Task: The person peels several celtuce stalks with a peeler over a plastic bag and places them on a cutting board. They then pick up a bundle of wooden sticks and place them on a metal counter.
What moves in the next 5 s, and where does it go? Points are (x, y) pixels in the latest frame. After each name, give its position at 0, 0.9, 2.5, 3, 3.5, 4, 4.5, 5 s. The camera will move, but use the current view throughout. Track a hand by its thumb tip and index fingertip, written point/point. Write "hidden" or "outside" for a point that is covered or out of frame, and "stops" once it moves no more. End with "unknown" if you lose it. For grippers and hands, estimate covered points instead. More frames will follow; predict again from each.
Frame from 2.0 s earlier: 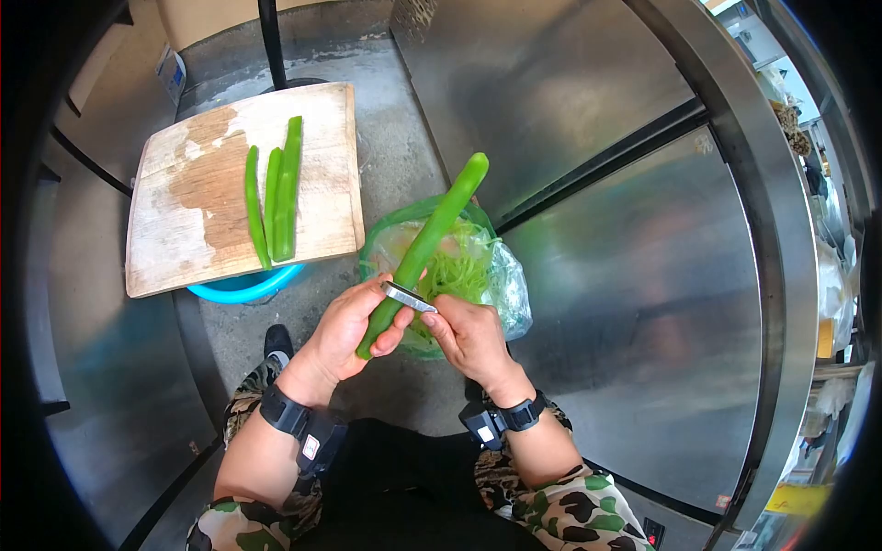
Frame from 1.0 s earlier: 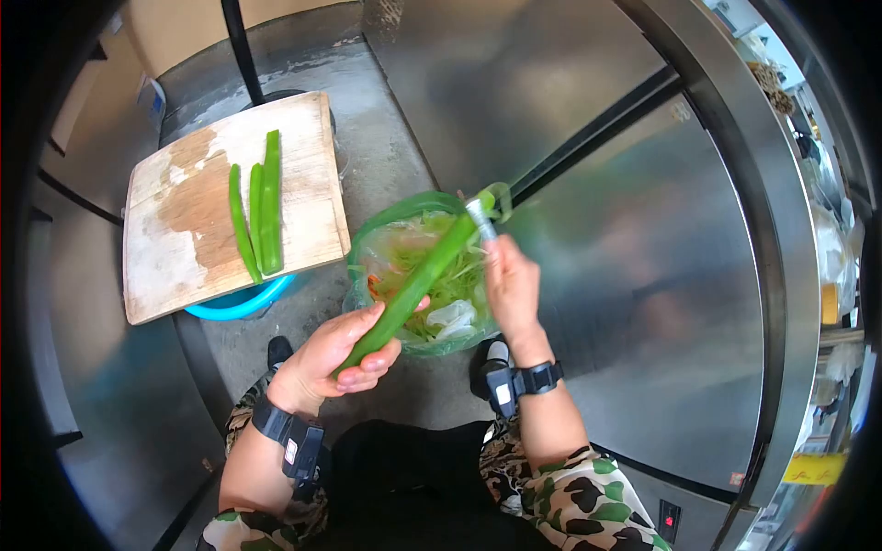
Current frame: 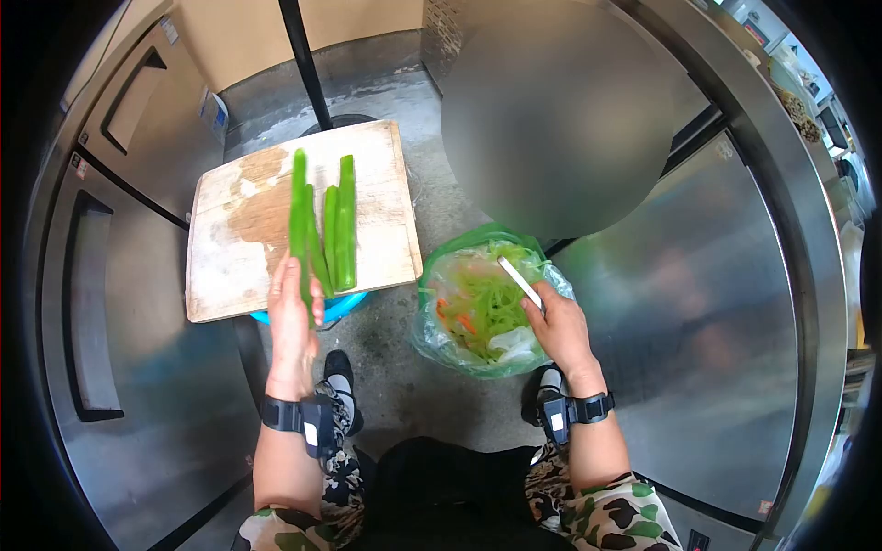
metal peeler: (522, 282) (530, 381) (636, 459) (529, 437) (395, 290) (299, 275) (299, 287) (309, 284)
green bin lined with a plastic bag of peelings: (489, 303) (489, 303) (489, 303) (489, 303) (489, 303) (487, 301) (473, 305) (465, 317)
left hand: (292, 259)/(302, 247) (524, 385)/(524, 379) (385, 338)/(382, 331) (431, 426)/(437, 403) (422, 323)/(430, 330) (333, 278)/(338, 281) (335, 286)/(336, 289) (342, 278)/(346, 282)
right hand: (525, 302)/(535, 299) (546, 419)/(539, 410) (614, 483)/(607, 469) (556, 420)/(538, 398) (515, 269)/(517, 254) (549, 257)/(553, 253) (420, 291)/(435, 288) (465, 312)/(476, 297)

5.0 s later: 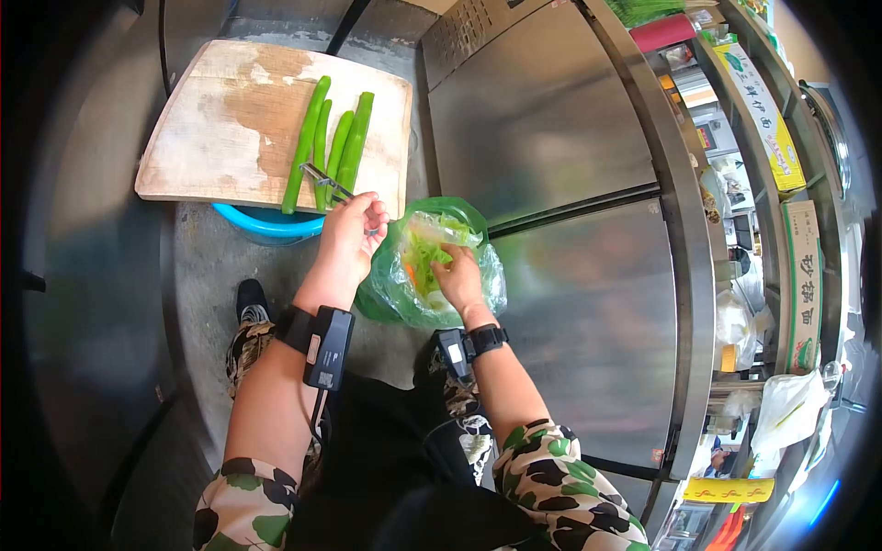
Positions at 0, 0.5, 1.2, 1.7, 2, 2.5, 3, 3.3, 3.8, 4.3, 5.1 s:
metal peeler: (332, 186) (320, 186) (196, 291) (243, 248) (257, 240) (209, 251) (199, 244) (217, 238) (183, 230) (224, 226) (257, 324)
green bin lined with a plastic bag of peelings: (433, 264) (436, 267) (439, 261) (442, 256) (440, 261) (452, 310) (477, 426) (485, 448) (477, 498) (488, 544) hidden
left hand: (372, 193)/(374, 197) (359, 191)/(361, 194) (238, 309)/(249, 302) (282, 278)/(285, 277) (293, 272)/(296, 273) (244, 280)/(248, 278) (230, 258)/(240, 257) (247, 250)/(255, 255) (220, 240)/(231, 237) (265, 266)/(269, 268) (248, 329)/(277, 337)
right hand: (434, 261)/(443, 252) (445, 322)/(435, 323) (445, 291)/(435, 293) (434, 285)/(426, 286) (423, 311)/(425, 305) (470, 362)/(470, 355) (496, 450)/(495, 444) (504, 467)/(504, 460) (481, 524)/(484, 520) (517, 537)/(515, 536) (427, 346)/(424, 339)

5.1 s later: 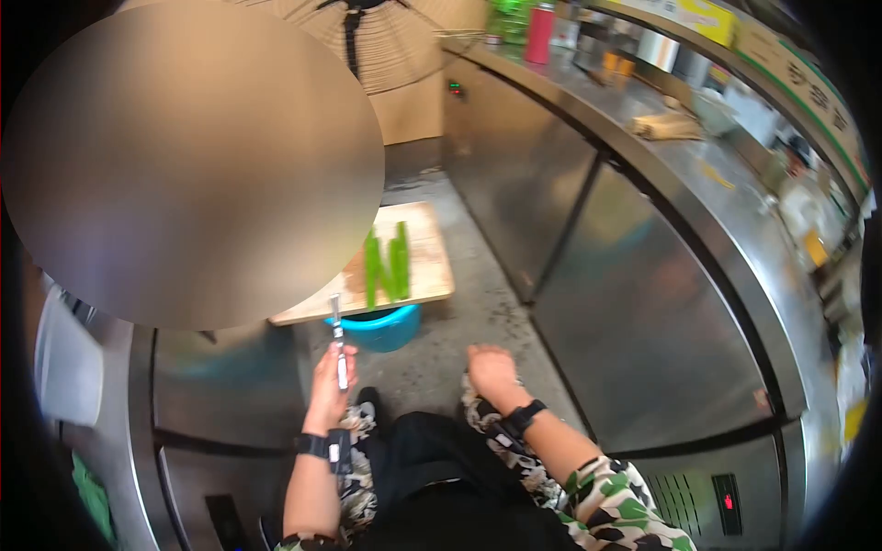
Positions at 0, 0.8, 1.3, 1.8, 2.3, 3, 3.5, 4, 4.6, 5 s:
metal peeler: (339, 344) (351, 319) (352, 305) (415, 326) (465, 298) hidden hidden hidden hidden hidden
left hand: (334, 346)/(352, 353) (354, 334)/(364, 335) (368, 338)/(366, 324) (419, 353)/(423, 336) (410, 345)/(416, 333) (399, 342)/(403, 332) (394, 340)/(396, 330) (408, 352)/(407, 343) (438, 322)/(439, 313) (444, 339)/(443, 330)
right hand: (475, 362)/(475, 360) (501, 366)/(498, 366) (494, 371)/(497, 368) (423, 377)/(423, 379) (478, 348)/(475, 353) (689, 154)/(688, 159) (690, 151)/(687, 150) (707, 150)/(699, 144) (708, 158)/(707, 155) (713, 153)/(706, 147)

